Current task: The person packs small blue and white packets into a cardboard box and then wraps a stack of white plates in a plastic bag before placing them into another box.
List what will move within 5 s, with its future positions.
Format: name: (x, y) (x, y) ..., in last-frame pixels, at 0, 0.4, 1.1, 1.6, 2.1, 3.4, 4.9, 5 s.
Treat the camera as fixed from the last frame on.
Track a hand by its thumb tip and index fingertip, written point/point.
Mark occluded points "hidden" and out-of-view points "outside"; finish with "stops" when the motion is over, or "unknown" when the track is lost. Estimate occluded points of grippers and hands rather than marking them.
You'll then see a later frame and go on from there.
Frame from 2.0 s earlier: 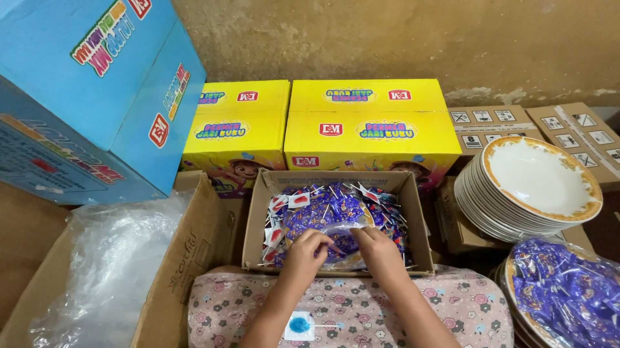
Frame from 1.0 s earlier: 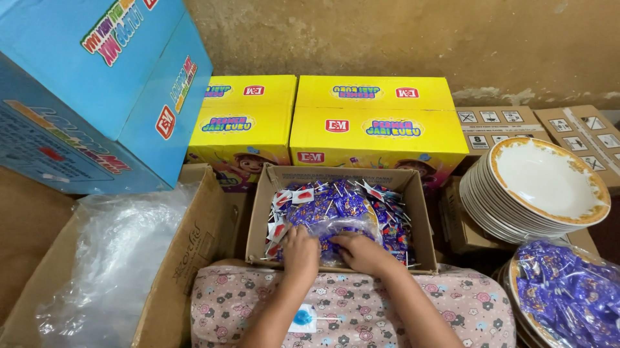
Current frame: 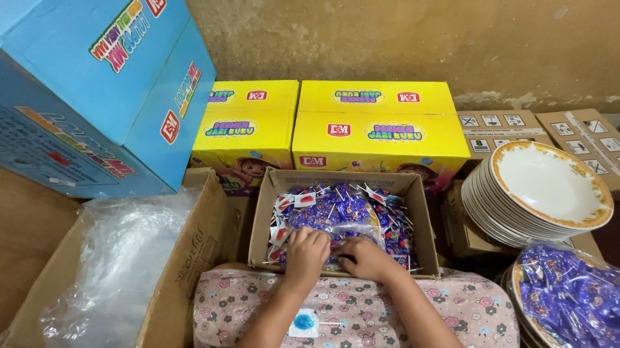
left hand: (331, 246)/(330, 241) (332, 257)/(334, 256) (318, 246)/(316, 241) (312, 242)/(314, 239) (313, 241)/(314, 237) (315, 243)/(316, 239) (315, 251)/(313, 242) (318, 253)/(314, 244)
right hand: (340, 260)/(330, 257) (344, 255)/(339, 236) (344, 247)/(339, 245) (341, 250)/(336, 243) (346, 254)/(335, 241) (355, 254)/(346, 238) (348, 264)/(352, 235) (350, 256)/(349, 244)

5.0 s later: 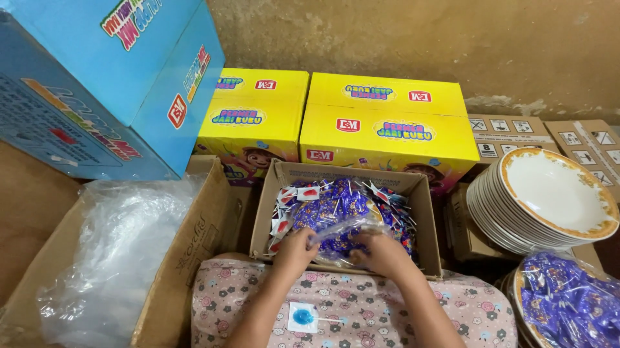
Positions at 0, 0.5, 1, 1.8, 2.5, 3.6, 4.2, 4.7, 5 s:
gold-rimmed plate of purple lollipops: (337, 221) (337, 221) (337, 221) (337, 221) (337, 221) (337, 221) (350, 228) (338, 227) (338, 227)
clear plastic bag: (339, 233) (346, 242) (346, 242) (352, 234) (352, 233) (350, 238) (350, 235) (342, 238) (342, 238)
left hand: (320, 250)/(316, 241) (343, 204)/(348, 187) (338, 199)/(340, 175) (348, 242)/(347, 238) (347, 241)/(348, 222) (357, 203)/(349, 185) (358, 228)/(345, 195) (336, 262)/(340, 252) (337, 263)/(340, 256)
right hand: (353, 255)/(351, 242) (353, 220)/(343, 211) (386, 202)/(383, 196) (377, 234)/(375, 230) (374, 234)/(370, 233) (377, 237)/(373, 235) (369, 234)/(361, 221) (369, 235)/(364, 228) (362, 241)/(357, 235)

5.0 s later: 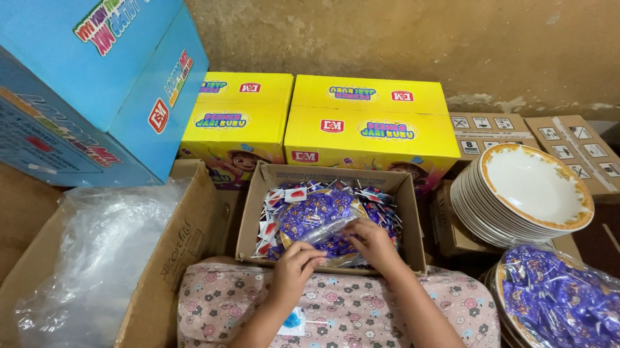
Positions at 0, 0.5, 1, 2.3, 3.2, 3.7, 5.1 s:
red lollipop in white and purple wrapper: hidden hidden (269, 229) hidden (320, 242) (327, 232) (327, 234)
purple wrapped lollipop: hidden hidden hidden (376, 187) (360, 242) hidden hidden
red lollipop in white and purple wrapper: (295, 194) (295, 194) (295, 194) (295, 194) (295, 194) (295, 194) (283, 190)
left hand: (322, 261)/(325, 254) (320, 254)/(319, 247) (311, 251)/(312, 245) (293, 200)/(295, 198) (320, 252)/(318, 247) (324, 237)/(324, 225) (277, 198)/(277, 197)
right hand: (347, 239)/(342, 232) (342, 236)/(338, 228) (340, 239)/(337, 233) (379, 200)/(383, 189) (369, 251)/(365, 245) (355, 229)/(361, 230) (363, 222)/(359, 218)

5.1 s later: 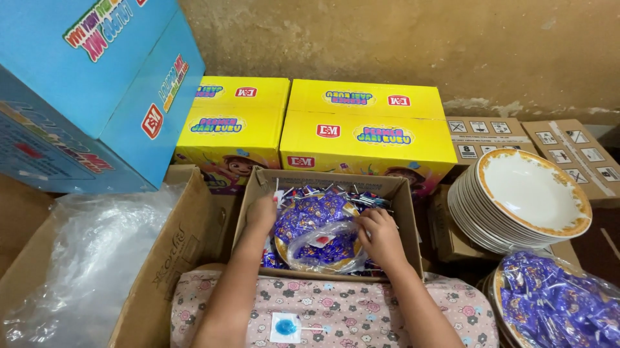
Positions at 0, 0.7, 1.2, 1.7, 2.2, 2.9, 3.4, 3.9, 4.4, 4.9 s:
red lollipop in white and purple wrapper: (277, 196) (313, 227) (328, 235) hidden hidden (324, 237) hidden hidden hidden hidden
left hand: (274, 202)/(274, 201) (312, 235)/(309, 222) (332, 239)/(328, 233) (329, 240)/(324, 242) (328, 241)/(326, 242) (320, 227)/(327, 228) (322, 238)/(322, 235) (319, 237)/(322, 233) (319, 229)/(326, 223) (318, 228)/(326, 224)
right hand: (360, 227)/(356, 223) (372, 222)/(373, 218) (355, 238)/(353, 235) (357, 230)/(361, 234) (346, 235)/(351, 235) (351, 237)/(352, 231) (357, 245)/(353, 234) (360, 245)/(348, 230) (349, 242)/(346, 242) (320, 256)/(316, 241)

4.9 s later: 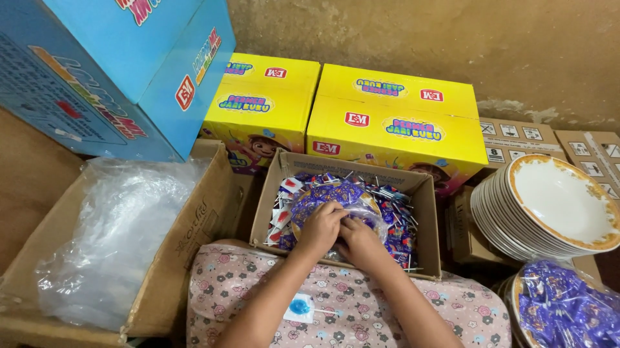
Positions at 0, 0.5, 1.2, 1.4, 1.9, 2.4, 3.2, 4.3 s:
clear plastic bag: (346, 221) (346, 222) (341, 230) (344, 228) (342, 229) (345, 229) (342, 233) (342, 233)
left hand: (339, 217)/(347, 214) (338, 218)/(348, 215) (299, 178)/(305, 172) (305, 191)/(305, 180) (331, 185)/(342, 182) (338, 225)/(324, 207) (293, 200)/(298, 193) (333, 200)/(325, 180)
right hand: (337, 245)/(334, 230) (339, 229)/(342, 230) (339, 233)/(337, 228) (342, 234)/(338, 230) (368, 217)/(364, 198) (366, 231)/(363, 232) (387, 222)/(374, 219) (348, 240)/(361, 202)

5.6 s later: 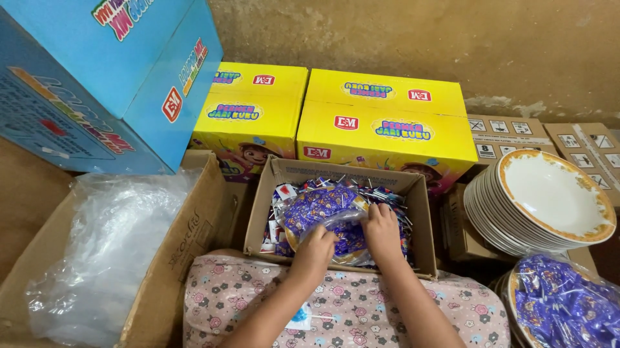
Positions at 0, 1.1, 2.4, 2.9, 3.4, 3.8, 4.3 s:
gold-rimmed plate of purple lollipops: (327, 225) (327, 225) (331, 225) (331, 238) (322, 264) (318, 253) (330, 231)
clear plastic bag: (338, 232) (338, 233) (335, 253) (333, 258) (329, 298) (318, 278) (332, 250)
left hand: (335, 244)/(335, 241) (352, 250)/(362, 242) (288, 283)/(298, 263) (285, 294)/(284, 287) (263, 339)/(268, 337) (282, 250)/(277, 246) (312, 247)/(290, 226)
right hand: (364, 224)/(367, 225) (374, 229)/(369, 223) (388, 281)/(388, 282) (388, 287)/(389, 275) (405, 336)/(400, 334) (413, 239)/(415, 237) (358, 238)/(364, 235)

